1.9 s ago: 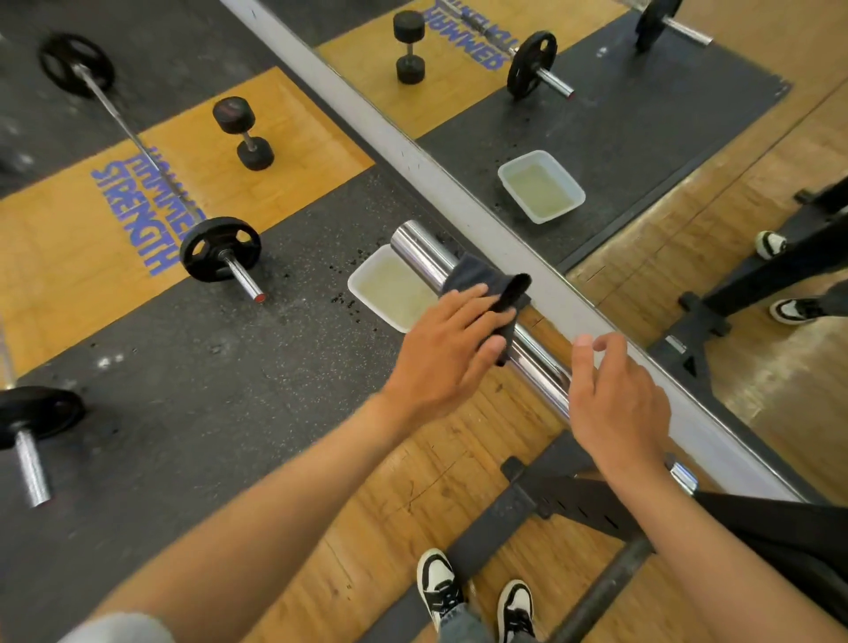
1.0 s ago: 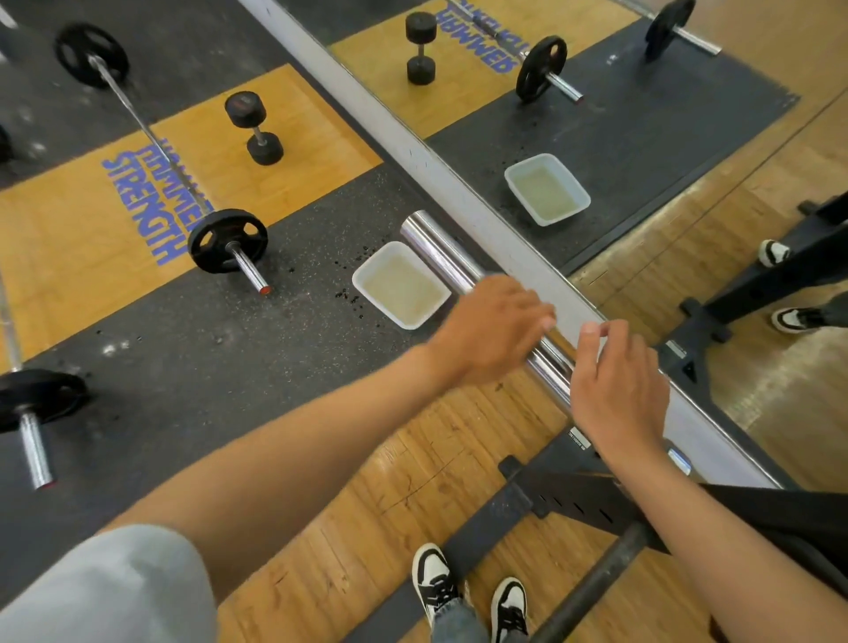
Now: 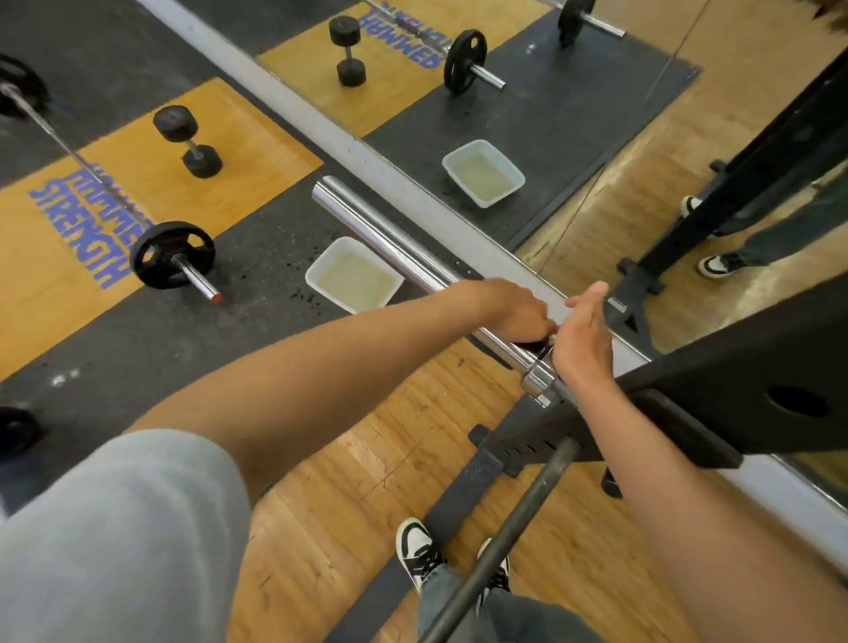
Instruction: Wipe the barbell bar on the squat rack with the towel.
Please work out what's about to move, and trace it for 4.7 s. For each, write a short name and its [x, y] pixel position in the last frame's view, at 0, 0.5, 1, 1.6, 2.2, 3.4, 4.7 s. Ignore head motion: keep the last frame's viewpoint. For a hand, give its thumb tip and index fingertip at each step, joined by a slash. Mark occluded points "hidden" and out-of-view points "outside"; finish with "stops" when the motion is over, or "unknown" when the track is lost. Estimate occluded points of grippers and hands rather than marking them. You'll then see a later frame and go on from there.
dark grey towel: [533, 343] [464, 279] [351, 185] [487, 335] [502, 356] hidden [532, 445]
left hand: [544, 332]/[523, 332] [475, 294]/[477, 287] [338, 173]/[352, 171] [454, 311]/[487, 322] [480, 289]/[528, 312] [366, 162]/[361, 213] [519, 418]/[506, 396]
right hand: [599, 285]/[573, 296] [557, 273]/[549, 285] [553, 256]/[540, 272] [550, 256]/[534, 276] [559, 256]/[543, 270] [577, 266]/[553, 274] [520, 341]/[496, 367]

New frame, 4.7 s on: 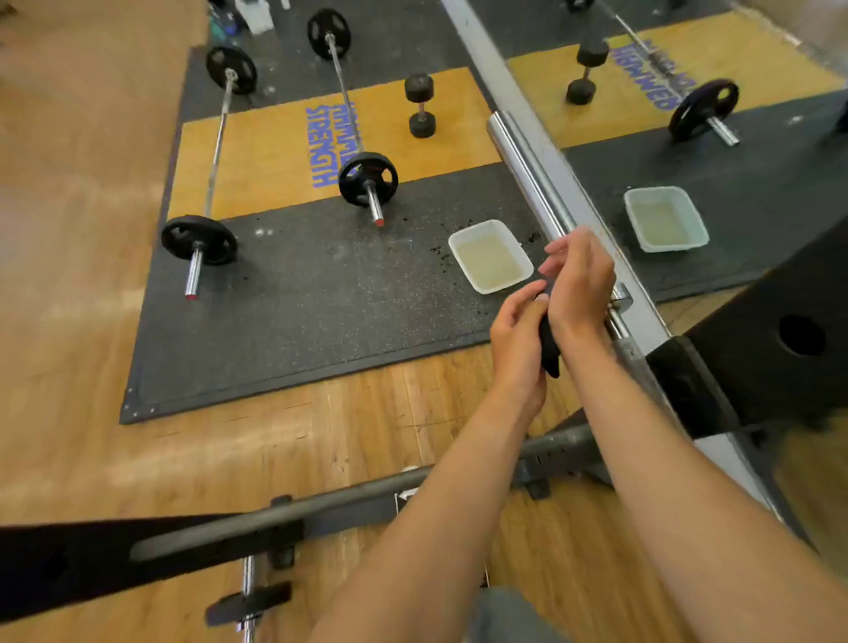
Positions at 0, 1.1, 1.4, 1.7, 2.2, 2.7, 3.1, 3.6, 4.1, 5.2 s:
dark grey towel: [549, 338] outside outside outside outside outside outside outside outside [259, 149]
left hand: [548, 306]/[548, 292] outside outside outside outside outside outside outside outside [256, 130]/[258, 131]
right hand: [578, 238]/[550, 257] outside outside outside outside outside outside outside outside [261, 152]/[283, 168]

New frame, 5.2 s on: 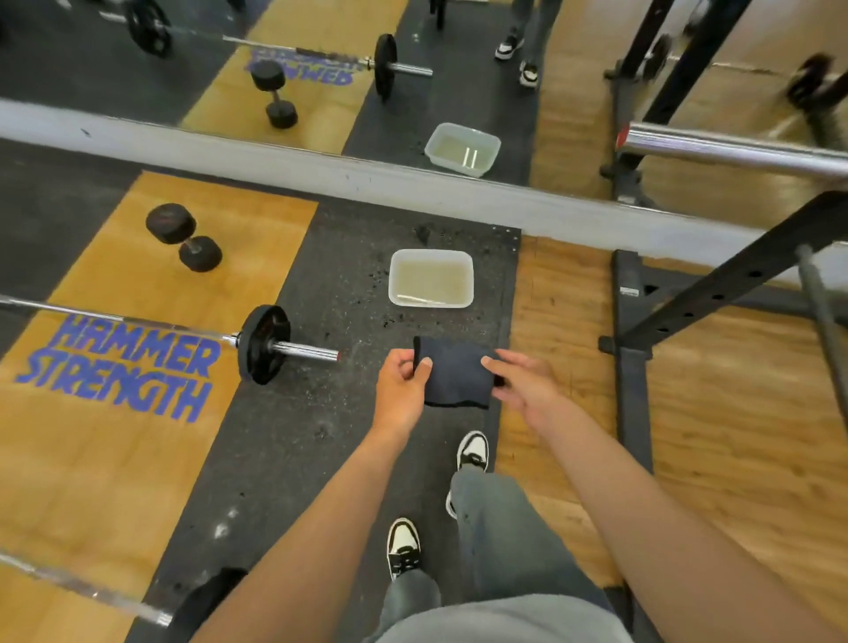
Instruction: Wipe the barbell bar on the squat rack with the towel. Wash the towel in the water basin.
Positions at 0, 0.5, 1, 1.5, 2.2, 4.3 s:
dark grey towel: [454, 371] [429, 248] [417, 236] [429, 274] [429, 275] [409, 272]
left hand: [425, 360]/[423, 360] [406, 238]/[404, 237] [403, 231]/[401, 231] [419, 263]/[416, 270] [426, 266]/[422, 270] [417, 264]/[420, 265]
right hand: [481, 365]/[492, 355] [446, 245]/[447, 240] [430, 232]/[433, 227] [436, 271]/[437, 269] [434, 267]/[436, 273] [418, 254]/[413, 267]

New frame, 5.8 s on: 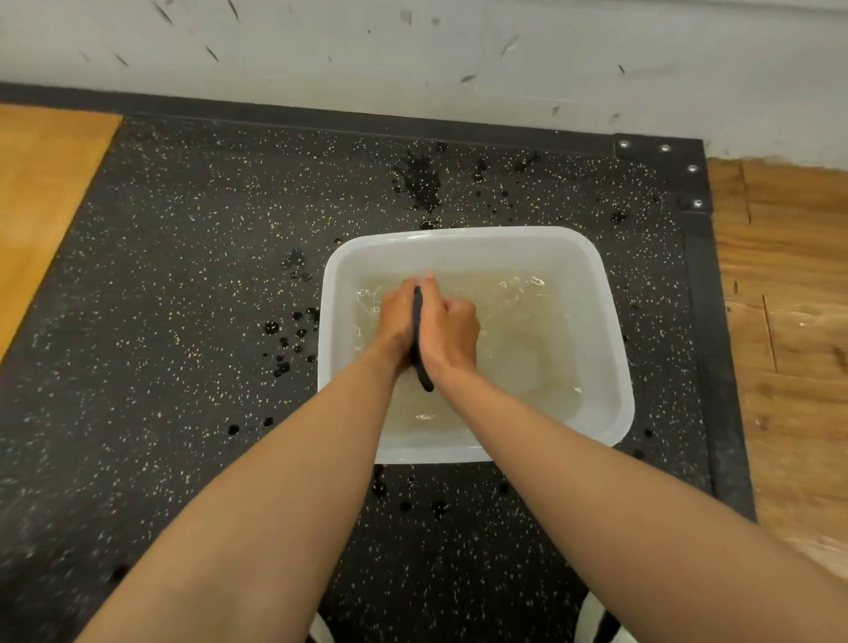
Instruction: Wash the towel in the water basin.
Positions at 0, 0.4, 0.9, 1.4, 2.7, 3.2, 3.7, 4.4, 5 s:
dark grey towel: [419, 338] [497, 342] [478, 363] [458, 336] [469, 287] [489, 281] [504, 285] [483, 302] [511, 311]
left hand: [418, 291]/[418, 307] [499, 296]/[504, 328] [466, 329]/[447, 325] [433, 287]/[432, 308] [476, 251]/[493, 242] [464, 261]/[473, 245] [508, 351]/[513, 242] [461, 297]/[484, 264] [515, 307]/[520, 258]
right hand: [434, 278]/[428, 325] [537, 286]/[516, 321] [482, 330]/[507, 330] [478, 290]/[470, 316] [488, 273]/[484, 275] [506, 260]/[477, 250] [514, 284]/[500, 266] [484, 325]/[473, 328] [458, 338]/[507, 316]

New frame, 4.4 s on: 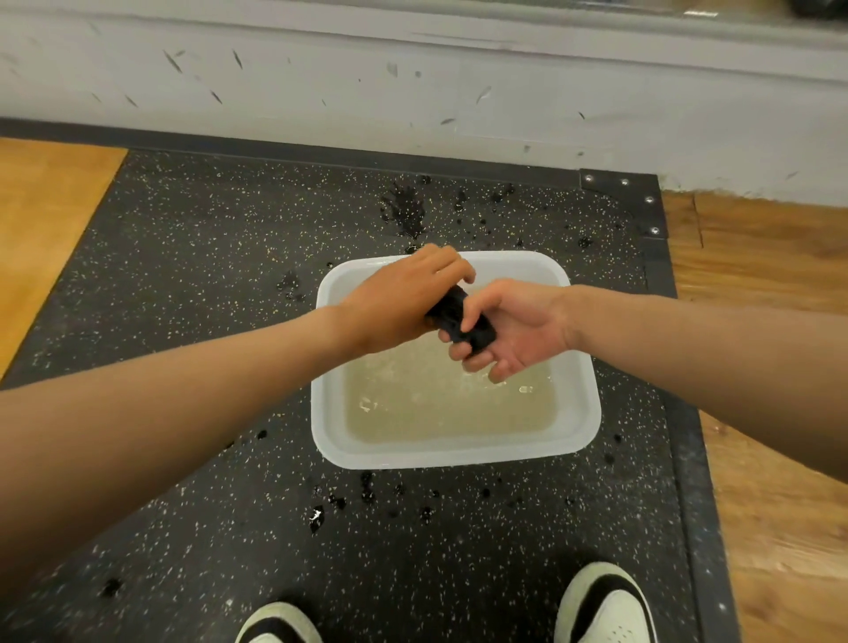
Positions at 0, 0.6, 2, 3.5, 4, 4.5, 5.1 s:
dark grey towel: [460, 317] [482, 323] [447, 387] [440, 266] [436, 264] [413, 271] [312, 342]
left hand: [441, 313]/[461, 284] [486, 321]/[490, 278] [507, 377]/[476, 353] [438, 262]/[424, 243] [410, 260]/[423, 255] [402, 259]/[404, 253] [271, 346]/[266, 354]
right hand: [460, 337]/[452, 340] [437, 347]/[479, 327] [495, 334]/[496, 337] [449, 261]/[443, 279] [457, 274]/[458, 279] [434, 291]/[414, 278] [348, 330]/[352, 331]

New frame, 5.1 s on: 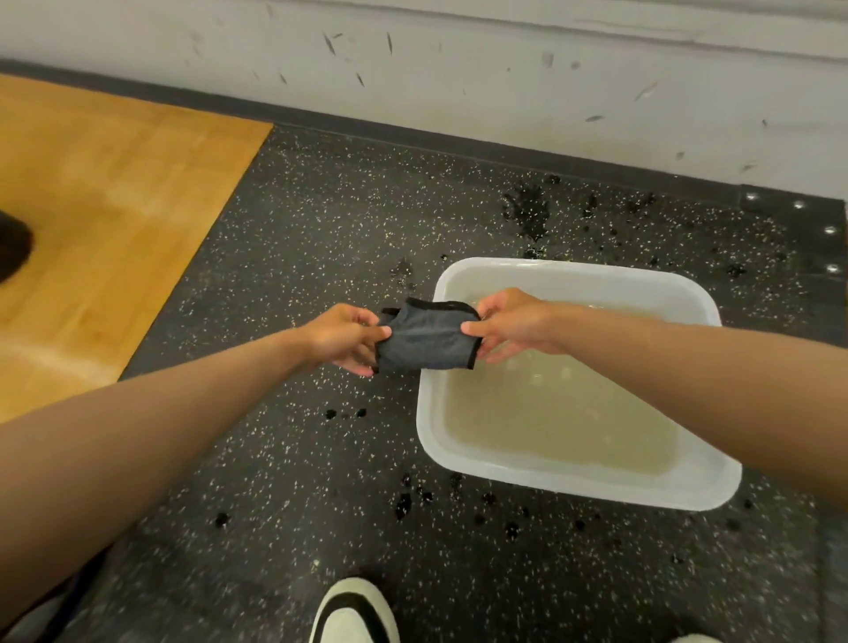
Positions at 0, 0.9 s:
left hand: [389, 333]/[384, 340] [416, 328]/[420, 347]
right hand: [464, 330]/[467, 332] [452, 328]/[447, 338]

